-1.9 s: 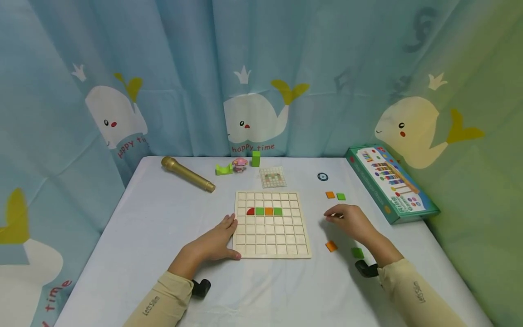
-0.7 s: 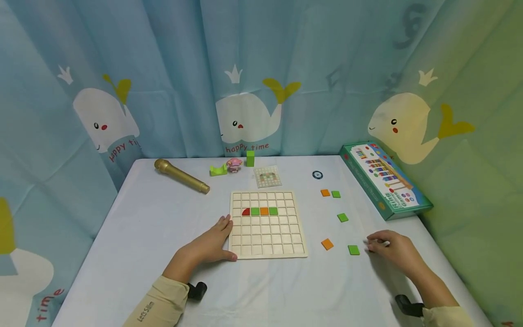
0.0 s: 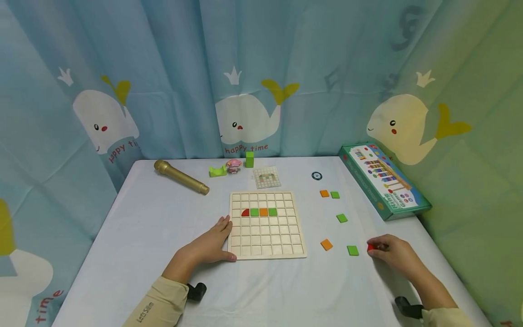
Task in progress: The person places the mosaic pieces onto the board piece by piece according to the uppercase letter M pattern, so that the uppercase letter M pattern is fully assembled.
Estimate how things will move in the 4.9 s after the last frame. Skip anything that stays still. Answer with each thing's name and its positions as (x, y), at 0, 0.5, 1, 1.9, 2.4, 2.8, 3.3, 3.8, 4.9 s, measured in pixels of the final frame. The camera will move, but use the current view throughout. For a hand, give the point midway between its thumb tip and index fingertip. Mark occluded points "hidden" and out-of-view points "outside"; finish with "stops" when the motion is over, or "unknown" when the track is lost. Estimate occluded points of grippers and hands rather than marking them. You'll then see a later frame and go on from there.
red quarter-circle mosaic tile: (371, 247) (371, 246) (367, 237) (337, 218) (321, 212) (308, 208) (295, 209) (285, 210) (281, 212)
right hand: (378, 248) (378, 246) (376, 238) (347, 214) (331, 210) (319, 207) (306, 209) (295, 209) (290, 211)

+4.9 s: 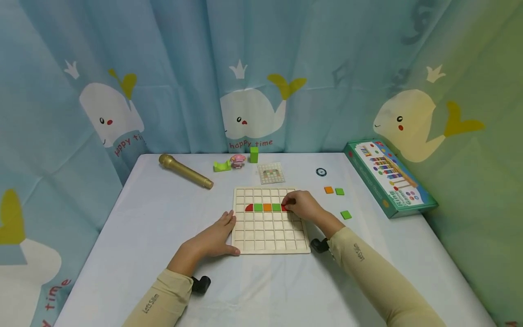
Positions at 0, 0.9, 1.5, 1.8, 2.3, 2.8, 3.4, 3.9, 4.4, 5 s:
green square mosaic tile: (339, 191) (339, 191) (339, 191) (340, 191) (341, 191) (332, 192) (308, 193) (288, 199) (271, 206) (255, 213)
right hand: (294, 207) (321, 197) (344, 191) (348, 191) (349, 192) (343, 190) (319, 191) (300, 197) (282, 204) (266, 209)

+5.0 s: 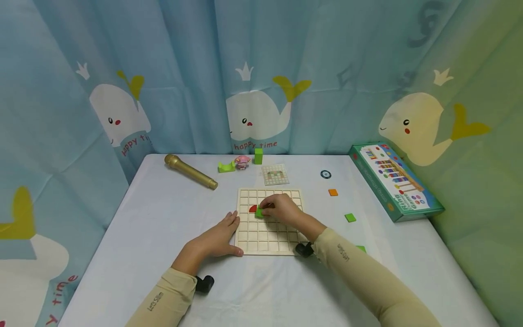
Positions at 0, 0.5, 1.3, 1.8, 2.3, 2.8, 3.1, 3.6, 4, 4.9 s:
orange square mosaic tile: (333, 193) (333, 193) (333, 193) (333, 193) (333, 192) (333, 191) (333, 191) (331, 191) (329, 192) (309, 192)
right hand: (270, 211) (262, 214) (266, 212) (297, 198) (325, 191) (337, 192) (340, 191) (340, 191) (338, 191) (319, 190)

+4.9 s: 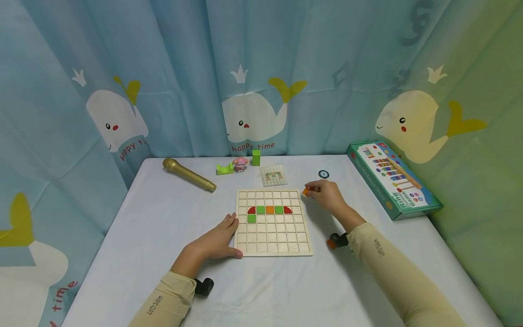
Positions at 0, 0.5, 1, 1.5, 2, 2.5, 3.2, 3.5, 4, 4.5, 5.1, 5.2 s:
orange square mosaic tile: (306, 193) (294, 196) (282, 202) (270, 210) (260, 219) (253, 225) stops
right hand: (316, 190) (304, 194) (292, 200) (280, 208) (269, 216) (263, 222) (260, 226) (265, 221) (292, 207) (317, 204) (341, 203) (345, 204)

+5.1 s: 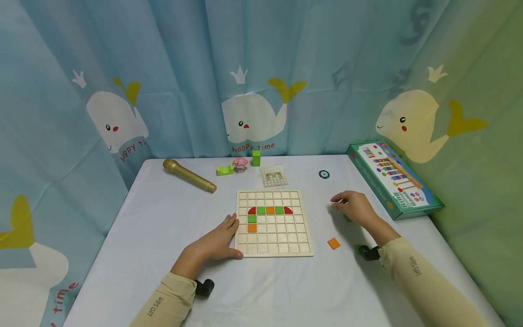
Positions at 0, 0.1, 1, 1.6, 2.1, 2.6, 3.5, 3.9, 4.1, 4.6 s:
green square mosaic tile: (349, 219) (349, 219) (350, 216) (345, 216) (334, 212) (319, 209) (294, 210) (284, 213) (278, 215) (271, 218)
right hand: (342, 203) (345, 204) (358, 219) (356, 216) (345, 210) (331, 208) (305, 207) (296, 210) (289, 212) (281, 215)

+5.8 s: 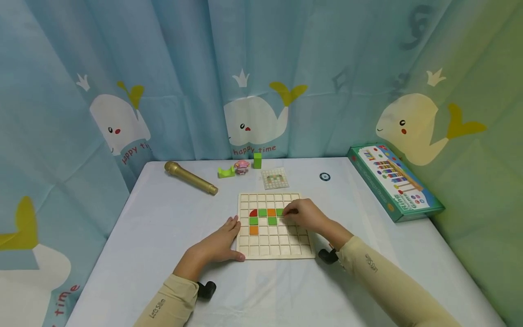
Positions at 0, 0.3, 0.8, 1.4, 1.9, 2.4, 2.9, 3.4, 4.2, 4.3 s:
green square mosaic tile: (363, 252) (363, 252) (363, 252) (363, 252) (363, 250) (362, 250) (356, 246) (340, 233) (307, 221) (303, 221)
right hand: (294, 217) (310, 219) (339, 227) (362, 245) (367, 253) (368, 252) (367, 244) (351, 231) (318, 219) (314, 218)

